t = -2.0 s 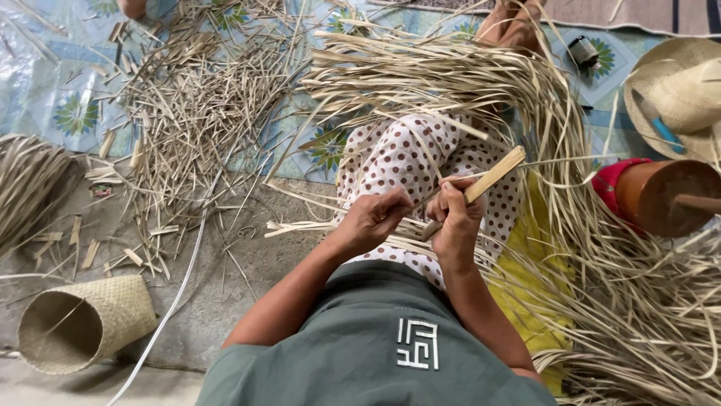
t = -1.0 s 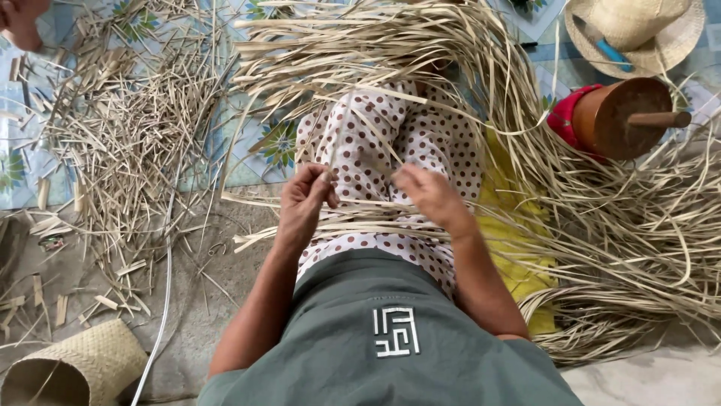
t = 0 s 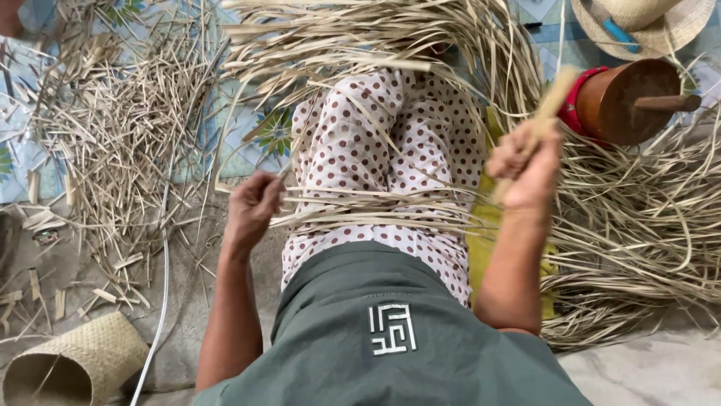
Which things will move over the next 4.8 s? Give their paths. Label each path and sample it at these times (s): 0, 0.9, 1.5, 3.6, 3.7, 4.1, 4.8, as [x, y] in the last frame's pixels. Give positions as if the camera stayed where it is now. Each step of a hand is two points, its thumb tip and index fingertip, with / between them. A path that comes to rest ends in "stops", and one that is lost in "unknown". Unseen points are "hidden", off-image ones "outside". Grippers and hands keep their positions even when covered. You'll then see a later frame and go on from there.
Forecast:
flat bamboo scraper: [534, 133] [402, 165] [457, 154] hidden hidden hidden outside
small bunch of long dried leaf strips: [372, 118] [374, 179] [306, 155] hidden hidden hidden [399, 14]
left hand: [280, 181]/[288, 186] [341, 206]/[348, 214] [284, 198]/[292, 196] [313, 129]/[313, 129] [284, 118]/[285, 114] [329, 66]/[354, 45] [371, 51]/[371, 56]
right hand: [550, 121]/[517, 144] [409, 169]/[390, 144] [445, 163]/[433, 139] unknown

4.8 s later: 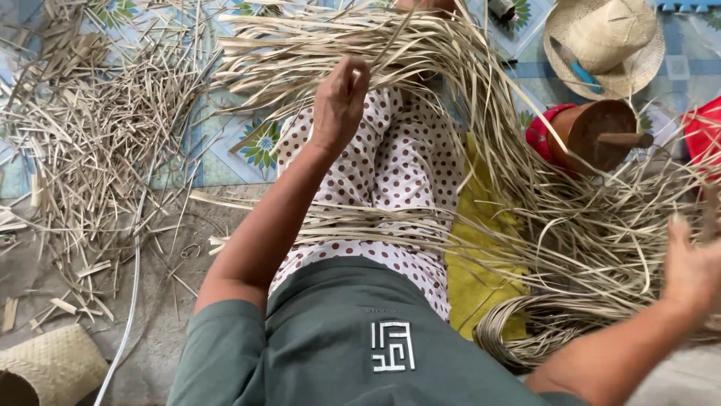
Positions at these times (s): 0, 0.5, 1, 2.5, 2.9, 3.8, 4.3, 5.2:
flat bamboo scraper: [710, 223] [396, 123] [382, 131] [360, 155] [360, 182] [366, 137] [345, 168] [372, 136]
small bunch of long dried leaf strips: [394, 39] [397, 116] [402, 123] [388, 142] [347, 146] [363, 131] [358, 151] [377, 132]
left hand: [367, 71]/[367, 75] [370, 132]/[371, 132] [369, 140]/[371, 129] [323, 78]/[330, 88] [274, 79]/[279, 83] [290, 129]/[297, 133] [305, 111]/[306, 118] [285, 114]/[324, 130]
right hand: [679, 224]/[698, 213] [394, 129]/[395, 136] [381, 134]/[379, 148] [347, 155]/[351, 162] [347, 185]/[348, 196] [368, 125]/[362, 153] [331, 163]/[335, 180] [374, 131]/[366, 158]

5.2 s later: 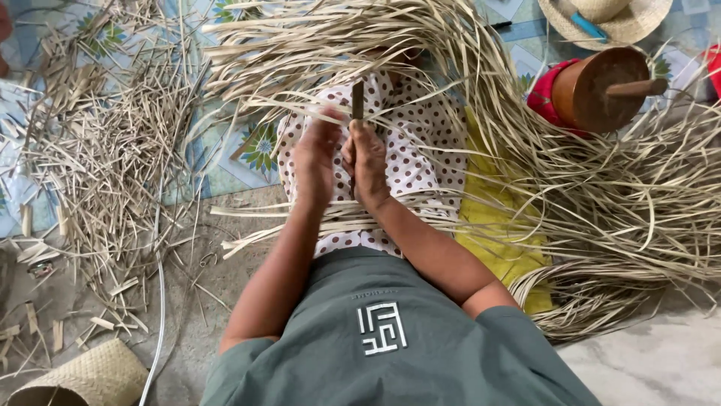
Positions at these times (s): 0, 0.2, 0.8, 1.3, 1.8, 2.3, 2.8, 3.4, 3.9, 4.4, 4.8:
flat bamboo scraper: [357, 126] [357, 132] [349, 158] [373, 155] [353, 139] [345, 165] [358, 153] [361, 167] [367, 157] [362, 165] [363, 170]
small bunch of long dried leaf strips: [360, 122] [362, 122] [335, 155] [335, 130] [346, 132] [327, 159] [353, 133] [338, 145] [339, 138] [350, 147] [336, 148]
left hand: [264, 117]/[306, 127] [304, 127]/[330, 135] [262, 112]/[272, 115] [185, 101]/[197, 97] [334, 131]/[343, 133] [266, 123]/[273, 127] [274, 138]/[326, 119] [276, 134]/[282, 137] [238, 146]/[272, 133] [292, 137]/[312, 138] [241, 138]/[254, 143]
right hand: [359, 121]/[354, 150] [348, 124]/[348, 149] [345, 152]/[350, 182] [379, 131]/[371, 163] [343, 132]/[345, 155] [343, 155]/[345, 187] [358, 132]/[356, 157] [364, 145]/[359, 175] [370, 138]/[362, 167] [360, 144]/[354, 171] [364, 146]/[360, 177]

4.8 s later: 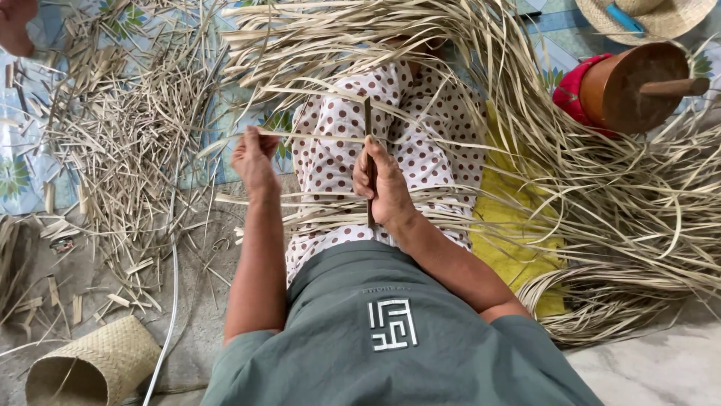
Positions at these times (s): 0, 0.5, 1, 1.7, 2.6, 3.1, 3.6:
flat bamboo scraper: [370, 162] [372, 140] [361, 158] [360, 155] [386, 155] [317, 142] [477, 71]
small bunch of long dried leaf strips: [344, 140] [351, 138] [348, 142] [368, 139] [313, 120] [320, 130] [319, 99]
left hand: [248, 128]/[261, 133] [344, 150]/[344, 138] [335, 142]/[341, 146] [344, 156]/[351, 151] [265, 122]/[267, 127] [301, 143]/[309, 142] [190, 139]/[197, 137]
right hand: [371, 138]/[367, 170] [365, 135]/[364, 159] [360, 140]/[361, 170] [354, 146]/[355, 169] [390, 130]/[388, 160] [316, 146]/[297, 126] [486, 51]/[473, 19]

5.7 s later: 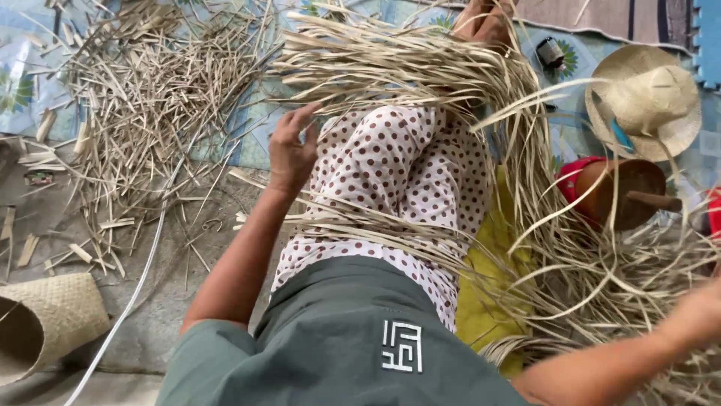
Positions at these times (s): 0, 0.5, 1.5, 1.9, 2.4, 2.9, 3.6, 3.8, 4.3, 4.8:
flat bamboo scraper: hidden [507, 115] [443, 188] [600, 214] [616, 234] [627, 249] [426, 142] [408, 152] [382, 111] [363, 119]
small bunch of long dried leaf strips: hidden [521, 121] [453, 141] [477, 195] [545, 181] [504, 126] [466, 123] [456, 104] [420, 133] [409, 139]
left hand: [319, 125]/[324, 107] [380, 178]/[388, 159] [411, 184]/[413, 199] [366, 187]/[368, 196] [309, 122]/[320, 120] [444, 165]/[451, 174] [397, 122]/[394, 110] [380, 102]/[362, 75] [383, 115]/[356, 85] [349, 107]/[354, 115]

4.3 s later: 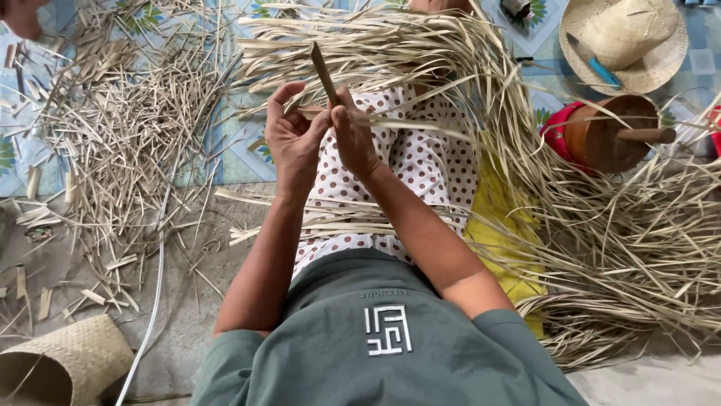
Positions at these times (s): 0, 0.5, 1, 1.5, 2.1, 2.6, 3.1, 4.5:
flat bamboo scraper: [336, 104] [320, 115] [310, 144] [329, 181] [371, 163] [406, 148] [438, 133] [326, 139]
small bunch of long dried leaf strips: [377, 120] [373, 126] [356, 136] [376, 167] [384, 127] [557, 90] [458, 84] [368, 150]
left hand: [334, 109]/[301, 83] [306, 106]/[315, 113] [273, 96]/[290, 103] [205, 101]/[221, 100] [117, 122]/[140, 117] [384, 45]/[397, 65] [391, 81]/[393, 63] [289, 102]/[304, 112]
right hand: [333, 108]/[326, 114] [316, 120]/[315, 122] [317, 145]/[315, 156] [334, 179]/[323, 191] [504, 113]/[495, 126] outside [443, 143]/[421, 146] [325, 145]/[330, 134]

